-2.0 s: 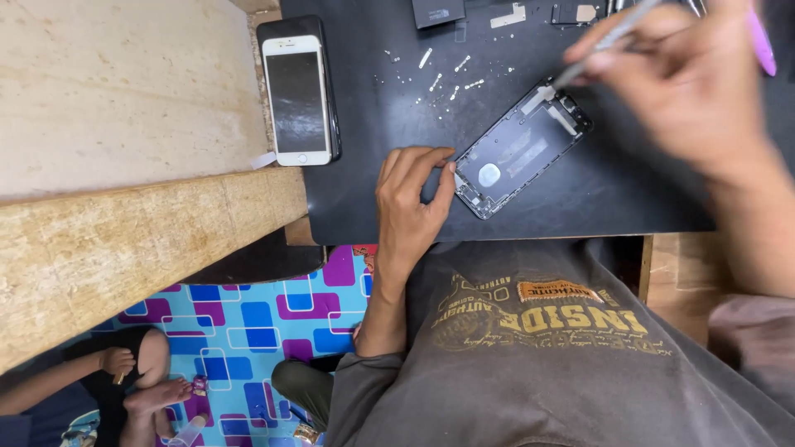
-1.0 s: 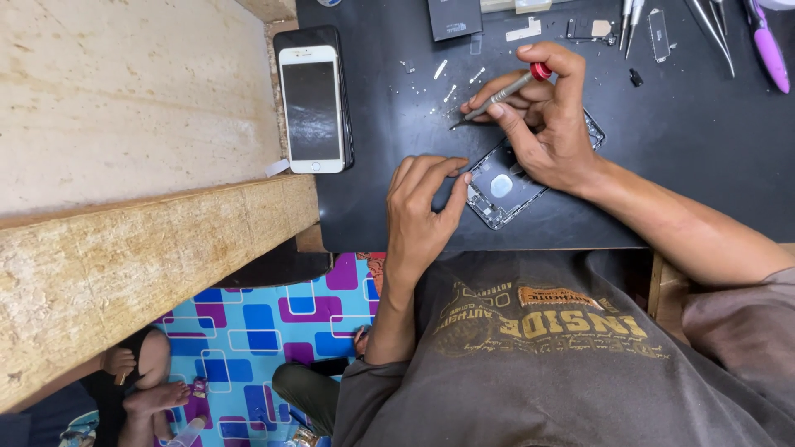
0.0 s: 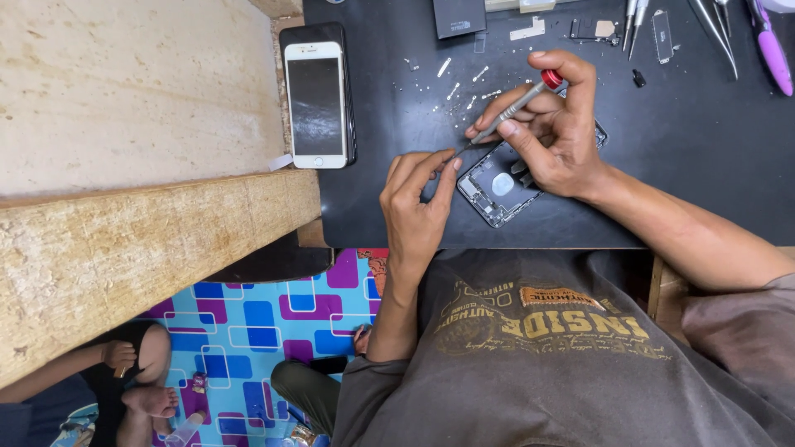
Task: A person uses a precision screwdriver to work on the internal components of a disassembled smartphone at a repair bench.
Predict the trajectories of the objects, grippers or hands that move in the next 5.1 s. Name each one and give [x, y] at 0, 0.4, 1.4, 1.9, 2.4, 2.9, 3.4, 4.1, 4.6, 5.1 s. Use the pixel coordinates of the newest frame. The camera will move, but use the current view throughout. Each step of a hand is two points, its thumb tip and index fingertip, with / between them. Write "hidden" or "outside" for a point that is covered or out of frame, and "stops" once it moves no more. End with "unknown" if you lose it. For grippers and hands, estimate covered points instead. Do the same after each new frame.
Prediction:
silver precision screwdriver with red cap: [509, 112] [510, 111] [508, 110] [510, 113] [511, 111] [528, 116] [566, 184] [574, 191] [536, 197] [525, 195]
open gray smartphone housing: [520, 170] [520, 170] [520, 170] [520, 170] [520, 170] [527, 178] [550, 159] [543, 153] stops
left hand: [456, 163]/[454, 154] [454, 163]/[456, 157] [462, 166]/[455, 151] [459, 164]/[459, 156] [462, 167]/[455, 148] [471, 147]/[477, 142] [515, 173]/[513, 144] [500, 217]/[480, 158] stops
right hand: [503, 126]/[532, 68] [504, 123]/[533, 66] [501, 124]/[531, 67] [503, 126]/[533, 67] [503, 124]/[533, 67] [511, 132]/[552, 95] [559, 193]/[566, 179] [571, 190]/[574, 182] [539, 202]/[536, 198] [525, 198]/[521, 197]

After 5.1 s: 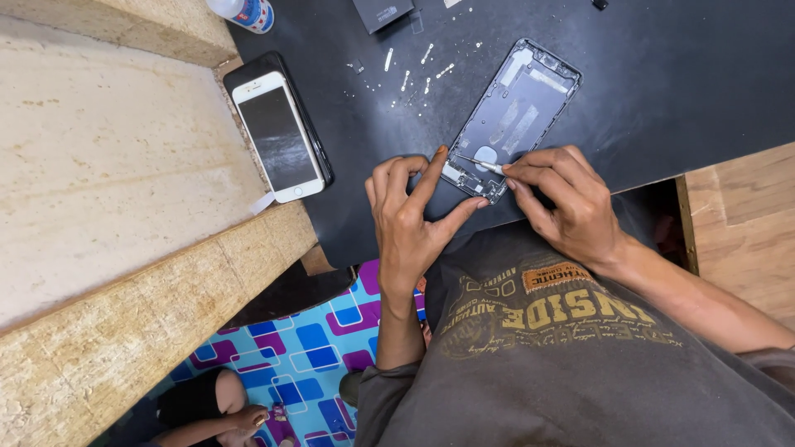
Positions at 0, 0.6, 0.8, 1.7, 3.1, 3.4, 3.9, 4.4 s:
silver precision screwdriver with red cap: [507, 171] [505, 171] [506, 172] [495, 173] [506, 177] [501, 187] stops
left hand: [483, 200]/[445, 149] [483, 199]/[445, 150] [483, 199]/[445, 149] [483, 198]/[445, 149] [476, 192]/[442, 148] [455, 179]/[449, 161] [452, 179]/[450, 168] [447, 178]/[450, 167]
right hand: [509, 174]/[504, 174] [506, 174]/[501, 172] [504, 176]/[498, 174] [498, 174]/[494, 169] [498, 172]/[496, 168] [494, 181]/[492, 176] stops

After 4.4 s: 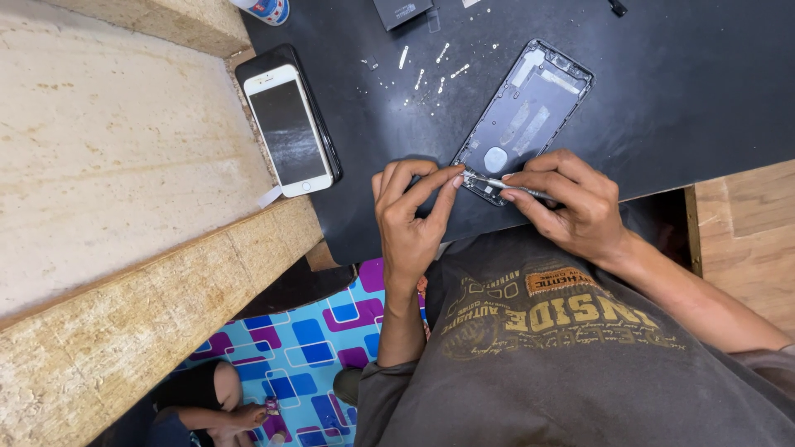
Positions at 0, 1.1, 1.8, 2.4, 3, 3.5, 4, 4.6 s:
silver precision screwdriver with red cap: [512, 189] [511, 188] [512, 173] [510, 172] [509, 172] [510, 173] [518, 177] [519, 173]
left hand: [459, 178]/[463, 167] [460, 178]/[458, 160] [456, 170]/[454, 152] [456, 171]/[455, 150] [456, 171]/[455, 151] [457, 171]/[454, 150] [474, 135]/[469, 134] [470, 139]/[472, 139]

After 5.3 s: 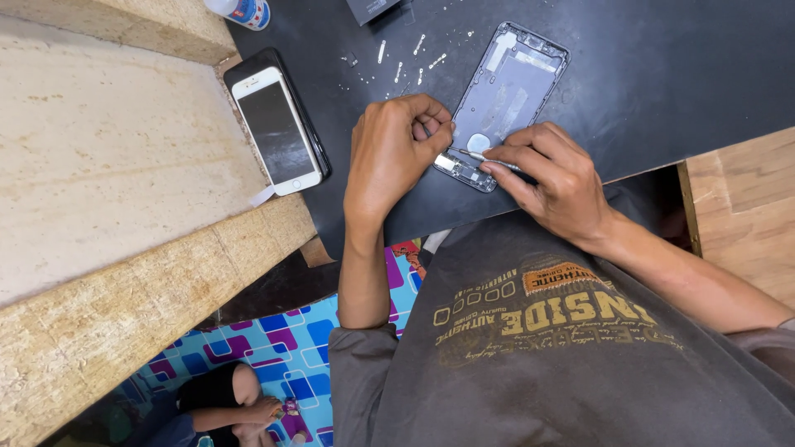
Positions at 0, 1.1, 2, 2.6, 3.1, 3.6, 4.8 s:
right hand: [487, 160]/[485, 154] [495, 145]/[494, 139] [491, 145]/[492, 138] [493, 158]/[490, 152] [486, 159]/[484, 154] [484, 159]/[485, 155] [482, 154]/[485, 150]

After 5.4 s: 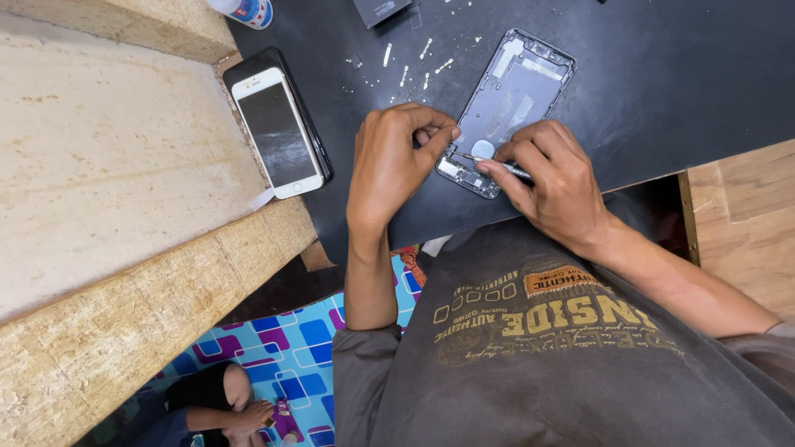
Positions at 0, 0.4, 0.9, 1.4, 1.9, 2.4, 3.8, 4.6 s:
silver precision screwdriver with red cap: [499, 166] [498, 168] [499, 168] [500, 167] [501, 168] [501, 167] [481, 116] [493, 140]
left hand: [448, 134]/[455, 129] [449, 136]/[456, 131] [448, 135]/[455, 130] [449, 136]/[456, 131] [449, 135]/[456, 130] [450, 136]/[456, 131] [438, 145]/[435, 135] [437, 140]/[433, 125]
right hand: [483, 160]/[498, 157] [482, 161]/[496, 161] [480, 161]/[494, 160] [478, 163]/[495, 162] [477, 164]/[492, 161] [478, 160]/[494, 161] [464, 116]/[467, 113] [475, 137]/[476, 135]

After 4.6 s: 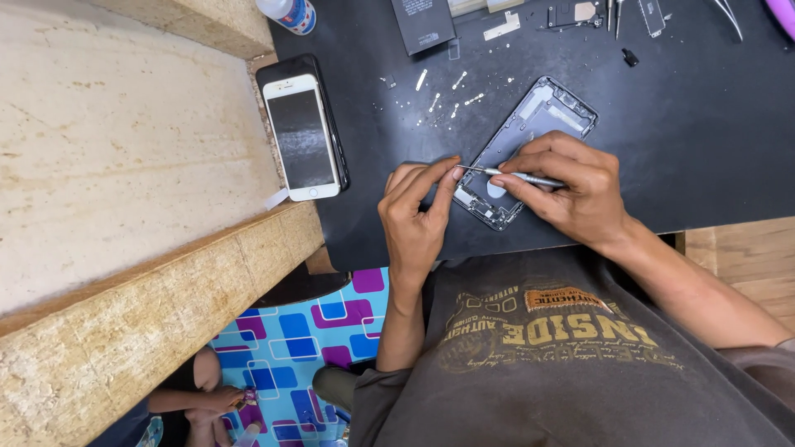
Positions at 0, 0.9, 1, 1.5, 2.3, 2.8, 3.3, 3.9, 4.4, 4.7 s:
silver precision screwdriver with red cap: [512, 175] [510, 175] [510, 174] [533, 191] [527, 191] [526, 192] [522, 188] stops
left hand: [459, 168]/[458, 153] [457, 169]/[457, 153] [458, 170]/[457, 153] [464, 173]/[470, 162] [470, 174]/[475, 165] stops
right hand: [494, 170]/[497, 168] [496, 169]/[499, 168] [497, 169]/[499, 167] [521, 185]/[525, 183] [519, 185]/[520, 184] [515, 184]/[517, 183] [510, 181]/[514, 180] stops

